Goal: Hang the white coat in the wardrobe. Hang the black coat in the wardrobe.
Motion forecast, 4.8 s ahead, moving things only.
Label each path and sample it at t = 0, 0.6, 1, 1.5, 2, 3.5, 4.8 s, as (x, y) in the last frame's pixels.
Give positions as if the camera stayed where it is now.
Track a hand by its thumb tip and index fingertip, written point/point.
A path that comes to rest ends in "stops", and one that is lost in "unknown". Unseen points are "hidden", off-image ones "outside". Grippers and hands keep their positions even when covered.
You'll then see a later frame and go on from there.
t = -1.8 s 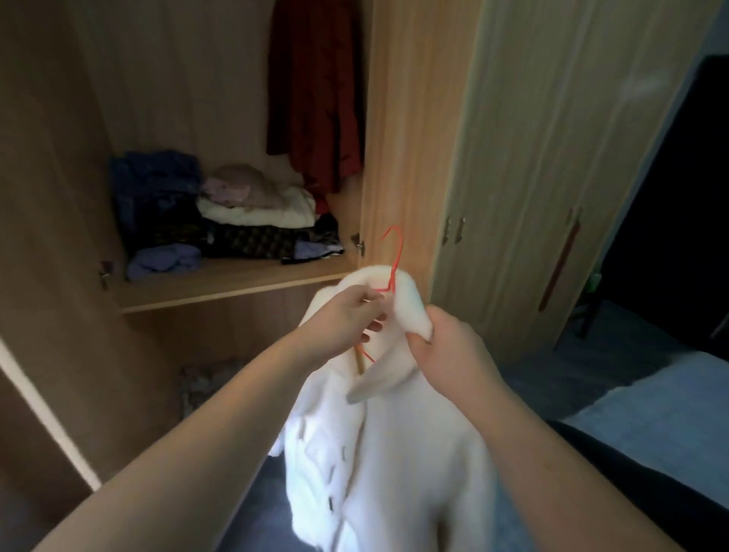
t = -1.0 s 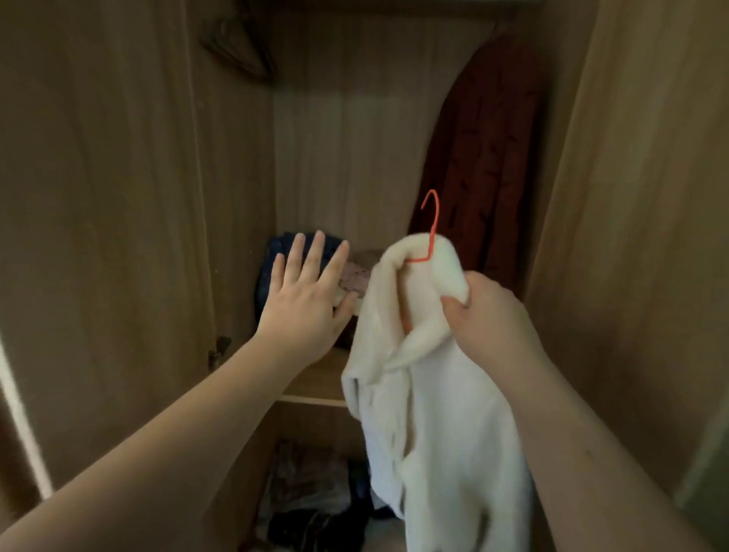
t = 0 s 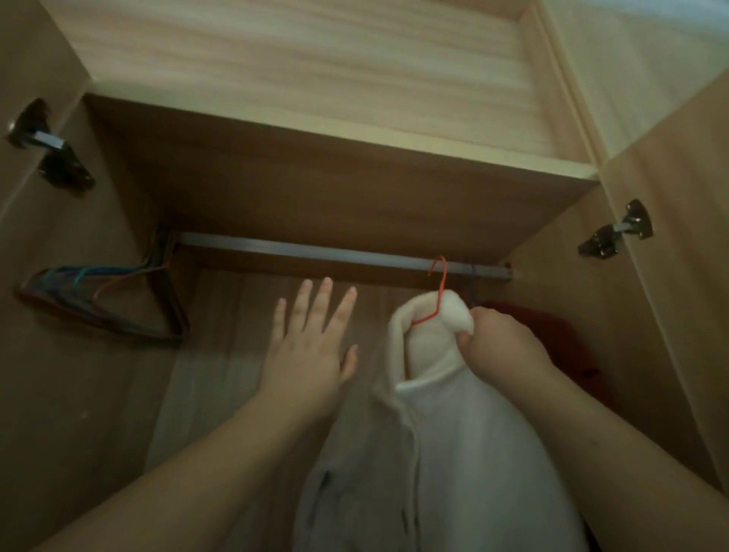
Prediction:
white coat on red hanger: (439, 478) (424, 389) (422, 412) (444, 475) (495, 540) hidden hidden
left hand: (358, 339)/(350, 283) (356, 330)/(350, 290) (357, 341)/(353, 300) (395, 399)/(389, 342) outside unknown
right hand: (462, 327)/(464, 331) (435, 298)/(436, 296) (425, 307)/(433, 307) (452, 347)/(456, 310) outside unknown

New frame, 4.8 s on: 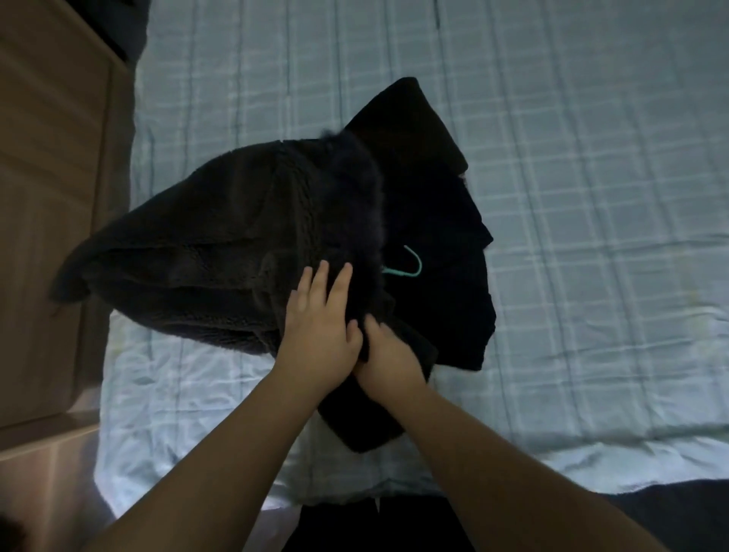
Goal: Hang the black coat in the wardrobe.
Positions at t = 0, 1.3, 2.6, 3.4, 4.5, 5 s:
black fur-collared coat on teal hanger: (245, 256) (180, 282) hidden hidden hidden hidden
left hand: (354, 318)/(344, 260) (310, 285)/(263, 226) unknown
right hand: (350, 348)/(359, 317) (275, 232)/(261, 224) unknown

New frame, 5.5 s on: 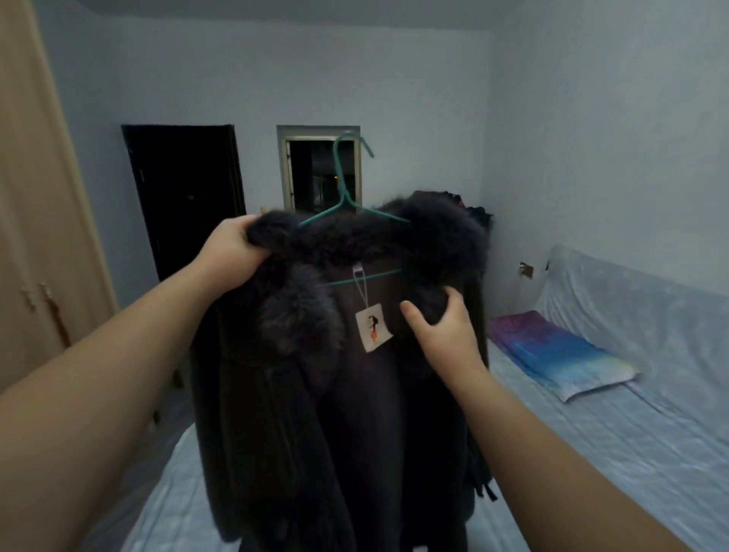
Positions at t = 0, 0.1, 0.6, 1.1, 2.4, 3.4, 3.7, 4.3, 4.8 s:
black fur-collared coat on teal hanger: (342, 398) (344, 396) (349, 405) (340, 404) (343, 399) (355, 495) (351, 533) outside hidden
left hand: (277, 246)/(281, 227) (283, 241)/(289, 221) (290, 240)/(291, 226) (294, 235)/(291, 218) (304, 250)/(294, 231) (335, 386)/(311, 366) (323, 446)/(322, 400) outside unknown
right hand: (405, 305)/(440, 288) (395, 303)/(424, 283) (383, 295)/(379, 286) (344, 353)/(340, 319) (440, 282)/(457, 277) (312, 360)/(303, 378) (317, 416)/(305, 396) (140, 518)/(99, 498) unknown

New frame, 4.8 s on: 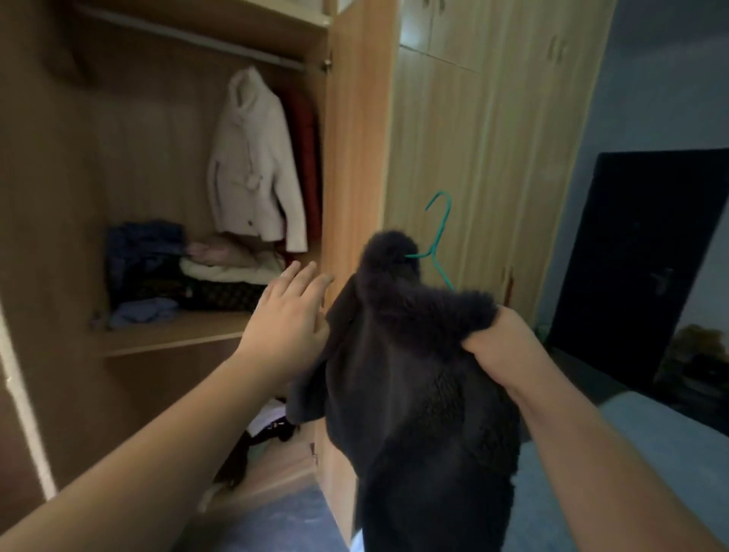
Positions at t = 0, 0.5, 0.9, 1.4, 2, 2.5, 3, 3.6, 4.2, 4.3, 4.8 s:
black fur-collared coat on teal hanger: (416, 415) (314, 321) (289, 261) (238, 198) (221, 151) (213, 126) (208, 129) (204, 159) (218, 172) stops
left hand: (317, 315)/(328, 273) (255, 260)/(239, 224) (232, 220)/(215, 189) (198, 156)/(188, 126) (197, 102)/(191, 75) (194, 92)/(191, 68) (189, 99)/(185, 75) (202, 132)/(198, 108) (219, 214)/(213, 194) (222, 220)/(215, 200) (256, 249)/(252, 229)
right hand: (455, 340)/(451, 325) (338, 276)/(331, 265) (298, 224)/(292, 213) (259, 171)/(253, 163) (241, 112)/(238, 109) (223, 89)/(226, 88) (215, 92)/(219, 92) (220, 110)/(228, 96) (256, 217)/(259, 205) (260, 218)/(263, 205) (290, 241)/(299, 228)

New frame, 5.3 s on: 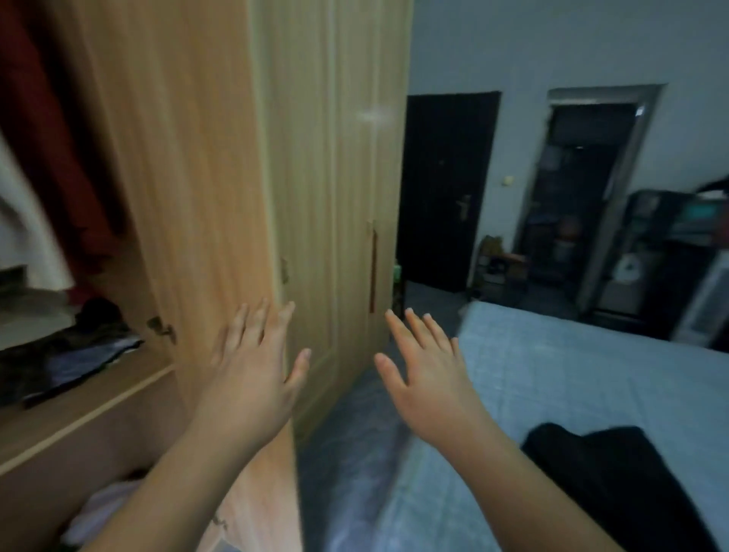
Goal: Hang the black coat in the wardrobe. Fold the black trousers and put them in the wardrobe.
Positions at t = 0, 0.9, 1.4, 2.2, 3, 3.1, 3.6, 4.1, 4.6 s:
left hand: (308, 351)/(289, 308) outside/(709, 431) (642, 457)/(621, 425) (611, 504)/(601, 473) outside outside outside outside (709, 528)/(718, 527)
right hand: (381, 352)/(392, 307) outside outside (650, 521)/(651, 500) outside outside outside outside outside

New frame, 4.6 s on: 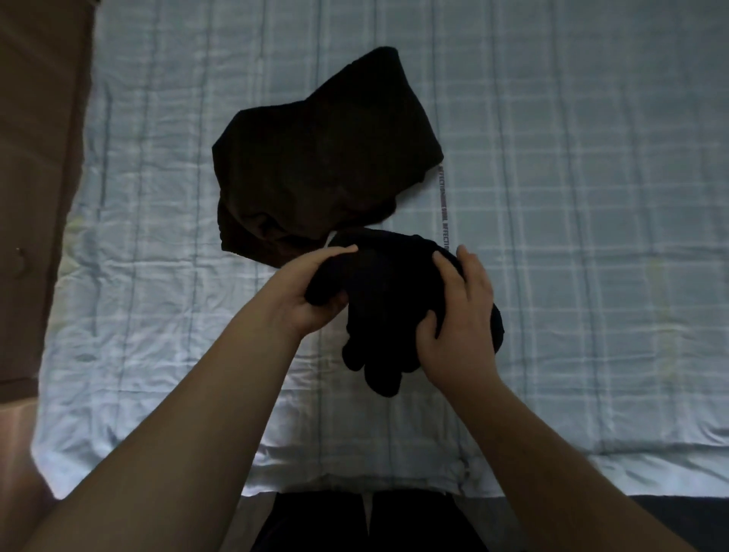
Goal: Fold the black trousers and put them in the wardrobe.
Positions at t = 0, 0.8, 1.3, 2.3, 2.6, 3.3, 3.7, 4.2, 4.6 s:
black drawstring trousers: (393, 302) (353, 276) (286, 457) hidden hidden hidden hidden hidden hidden
left hand: (355, 251)/(361, 249) (236, 197)/(286, 211) outside/(112, 418) unknown
right hand: (430, 313)/(437, 256) (346, 283)/(334, 252) outside/(286, 383) unknown

